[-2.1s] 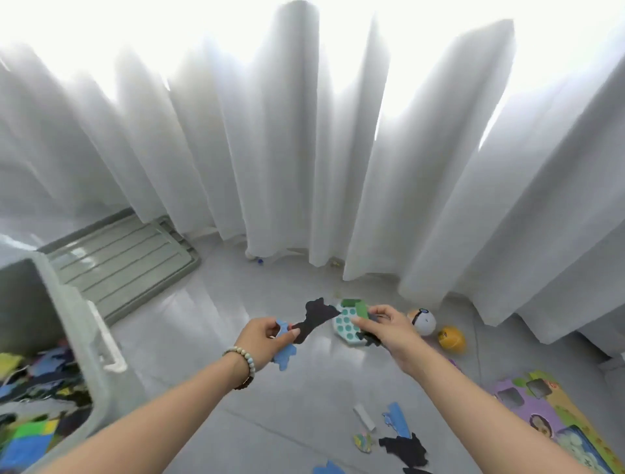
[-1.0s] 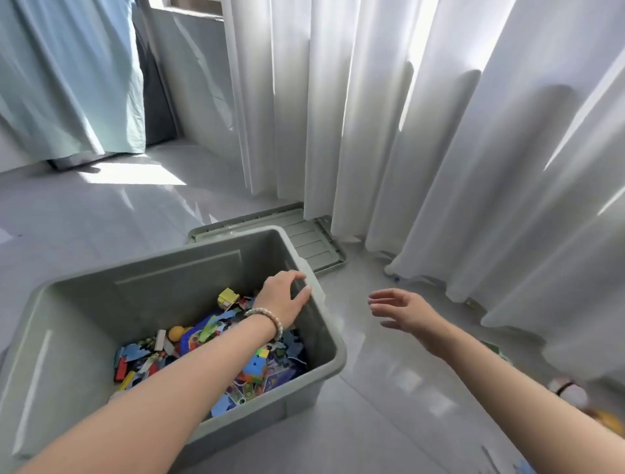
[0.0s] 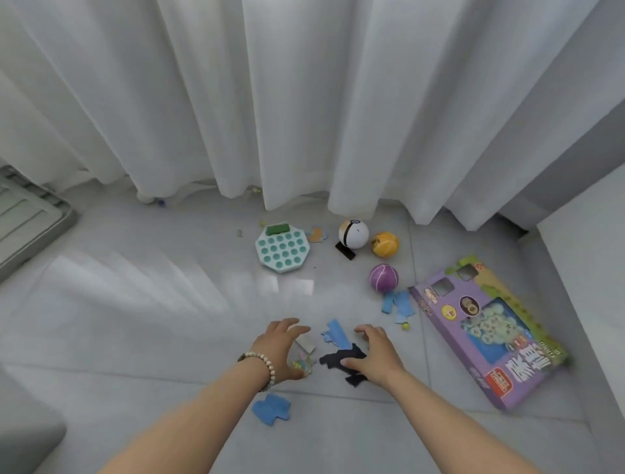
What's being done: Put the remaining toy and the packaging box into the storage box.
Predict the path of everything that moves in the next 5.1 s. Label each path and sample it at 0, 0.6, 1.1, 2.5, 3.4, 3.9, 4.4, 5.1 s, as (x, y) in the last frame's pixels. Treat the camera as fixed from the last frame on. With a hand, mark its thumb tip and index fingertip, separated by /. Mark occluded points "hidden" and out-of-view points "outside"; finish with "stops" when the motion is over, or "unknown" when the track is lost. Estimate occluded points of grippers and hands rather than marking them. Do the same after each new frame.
white block: (306, 343) (302, 353) (296, 361) hidden hidden hidden hidden hidden
small multicolored puzzle piece: (304, 365) (303, 367) (301, 366) (225, 336) (219, 344) (204, 350) (271, 321) (294, 335)
large black and blue puzzle pieces: (341, 351) (339, 340) (340, 337) (239, 347) (235, 355) (220, 360) (284, 349) (309, 361)
blue puzzle piece: (271, 409) (271, 409) (271, 409) (271, 409) (266, 420) (287, 381) (296, 321) (315, 338)
left hand: (306, 371)/(310, 322) (306, 369)/(300, 340) (304, 365)/(300, 349) (246, 338)/(247, 336) (241, 345)/(240, 343) (228, 348)/(228, 349) (289, 322)/(297, 323) (314, 339)/(315, 337)
right hand: (340, 363)/(354, 331) (336, 352)/(346, 344) (339, 346)/(339, 342) (282, 390)/(287, 371) (267, 420)/(267, 393) (285, 386)/(294, 377) (301, 319)/(307, 322) (369, 388)/(374, 385)

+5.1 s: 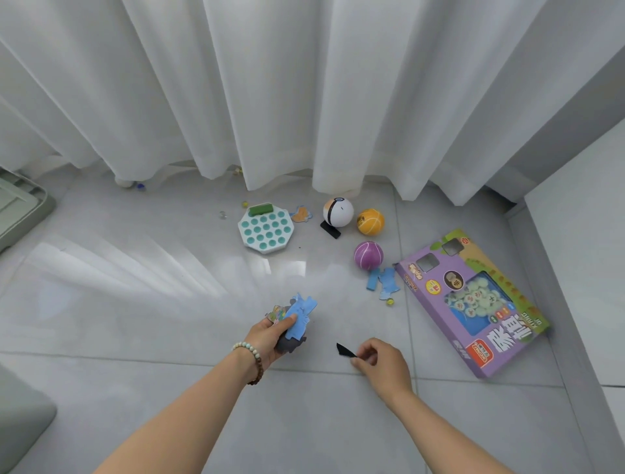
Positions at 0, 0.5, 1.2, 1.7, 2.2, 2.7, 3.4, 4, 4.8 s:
small multicolored puzzle piece: (277, 314) (300, 298) (286, 278) (274, 270) (115, 197) hidden hidden hidden hidden
large black and blue puzzle pieces: (291, 338) (316, 325) (302, 302) (291, 293) (149, 224) outside hidden hidden hidden
blue puzzle piece: (299, 317) (323, 301) (307, 280) (296, 270) (156, 193) outside hidden hidden hidden
curved black puzzle piece: (346, 351) (330, 312) (316, 287) (302, 277) (140, 200) hidden hidden hidden hidden
purple ball: (368, 256) (368, 256) (368, 256) (369, 255) (260, 156) outside hidden hidden hidden
orange ball: (370, 222) (370, 222) (370, 222) (370, 222) hidden hidden hidden hidden (363, 209)
left hand: (298, 317)/(300, 315) (321, 293)/(328, 299) (307, 277)/(309, 280) (295, 269)/(295, 271) (146, 191)/(160, 201) outside unknown
right hand: (354, 362)/(358, 360) (328, 304)/(332, 306) (390, 279)/(388, 280) (355, 260)/(376, 252) (248, 149)/(249, 168) outside outside (208, 252)/(244, 233) (327, 199)/(357, 195)

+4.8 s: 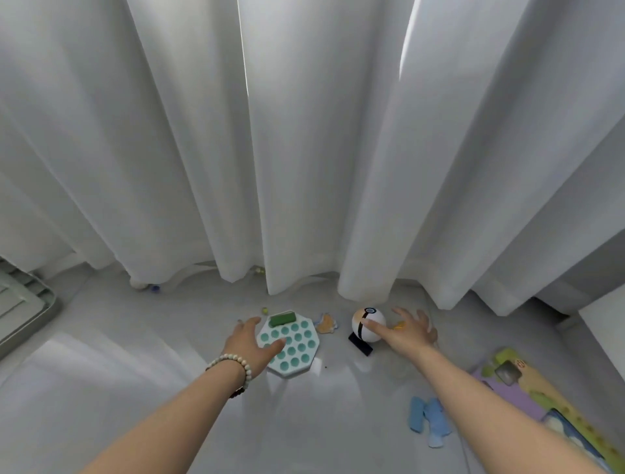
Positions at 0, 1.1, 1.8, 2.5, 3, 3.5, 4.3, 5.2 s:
gray-green storage box: outside outside outside outside outside outside outside (97, 413)
mint pop-it toy: (289, 344) (296, 363) (293, 355) hidden hidden outside outside hidden
long green block: (282, 319) (288, 333) (286, 328) hidden hidden hidden hidden hidden
white ball with black stripe: (368, 324) (341, 332) (342, 331) hidden hidden outside outside hidden
orange ball: (400, 326) (354, 358) (342, 363) hidden hidden outside outside hidden
left hand: (284, 337)/(258, 314) (287, 333)/(276, 319) (283, 326)/(274, 333) unknown
right hand: (360, 316)/(390, 306) (331, 324)/(334, 330) (338, 315)/(328, 333) unknown

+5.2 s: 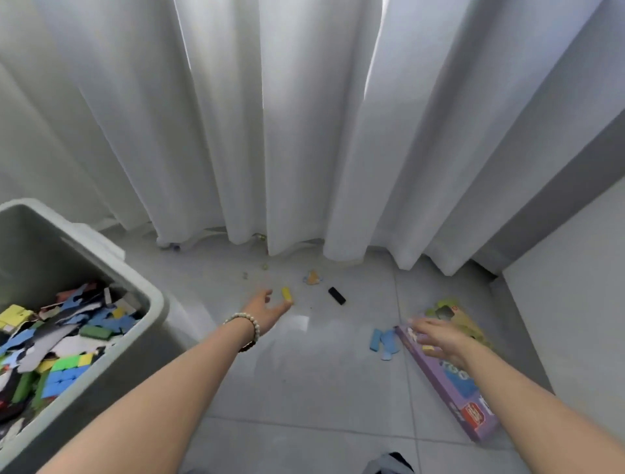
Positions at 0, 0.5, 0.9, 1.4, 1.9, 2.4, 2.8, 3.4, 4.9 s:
blue puzzle pieces and block: (384, 342) (374, 327) (362, 323) (300, 306) (265, 310) (253, 309) (253, 304) (249, 306) hidden
black block: (337, 295) (337, 295) (337, 295) (337, 295) (304, 290) (241, 305) (244, 297) (240, 296) hidden
yellow block: (287, 294) (287, 294) (287, 294) (287, 294) (287, 294) (288, 291) (261, 293) (249, 304) hidden
left hand: (291, 296)/(272, 289) (298, 302)/(284, 300) (291, 301)/(284, 300) (298, 282)/(311, 293) (251, 288)/(272, 297) (258, 306)/(257, 299) (247, 291)/(259, 293) (245, 290)/(258, 297) outside
right hand: (405, 322)/(407, 326) (360, 333)/(377, 325) (358, 331)/(364, 321) (319, 294)/(323, 288) (304, 294)/(310, 295) (286, 293)/(295, 292) (260, 289)/(263, 291) (297, 288)/(308, 278) (147, 269)/(150, 263)

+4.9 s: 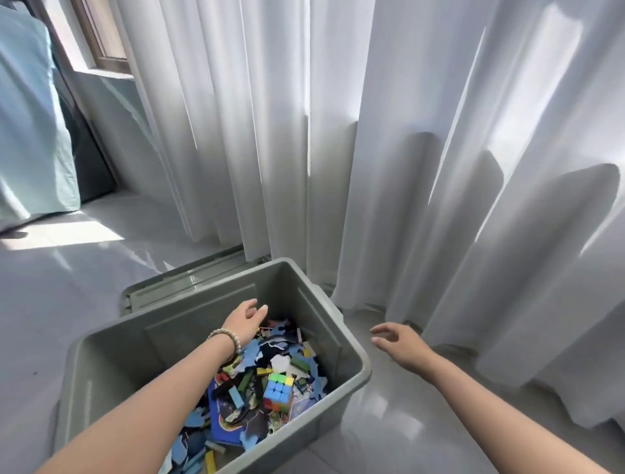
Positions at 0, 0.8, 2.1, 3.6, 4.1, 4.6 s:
white ping-pong ball: (332, 304) (332, 304) (332, 304) (349, 317) (395, 296) (385, 321)
left hand: (267, 306)/(258, 299) (371, 305)/(362, 300) (352, 310)/(365, 326) (325, 269)/(327, 281) (390, 295)/(406, 302) (391, 304)/(392, 316)
right hand: (371, 340)/(368, 334) (416, 337)/(414, 327) (370, 321)/(373, 317) (349, 324)/(343, 318) (388, 302)/(386, 289) (416, 322)/(412, 315)

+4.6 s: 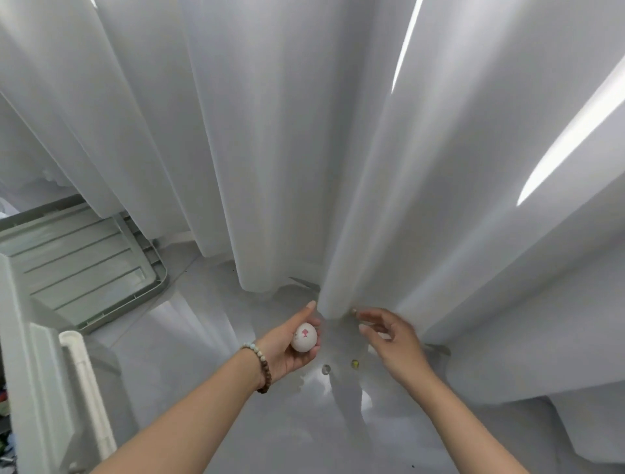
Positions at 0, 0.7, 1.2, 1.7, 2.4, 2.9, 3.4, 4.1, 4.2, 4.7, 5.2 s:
white ping-pong ball: (304, 337) (286, 327) (284, 332) (284, 357) (289, 344) (266, 339) hidden hidden hidden hidden hidden
clear marble: (326, 369) (326, 369) (325, 369) (312, 367) (288, 363) hidden hidden hidden hidden hidden hidden
yellow marble: (355, 365) (355, 365) (355, 365) (355, 365) (355, 365) (326, 394) hidden hidden hidden hidden hidden
yellow marble: hidden (357, 341) (332, 370) (312, 366) (277, 359) (259, 355) outside hidden hidden hidden hidden
left hand: (317, 301)/(319, 324) (293, 303)/(294, 321) (292, 305)/(294, 324) (293, 335)/(301, 348) (292, 318)/(305, 334) (267, 307)/(281, 330) outside unknown
right hand: (360, 326)/(355, 314) (346, 343)/(347, 335) (317, 371)/(317, 364) (330, 341)/(326, 336) (336, 342)/(333, 332) (323, 391)/(326, 393) outside outside outside outside/(413, 437) unknown

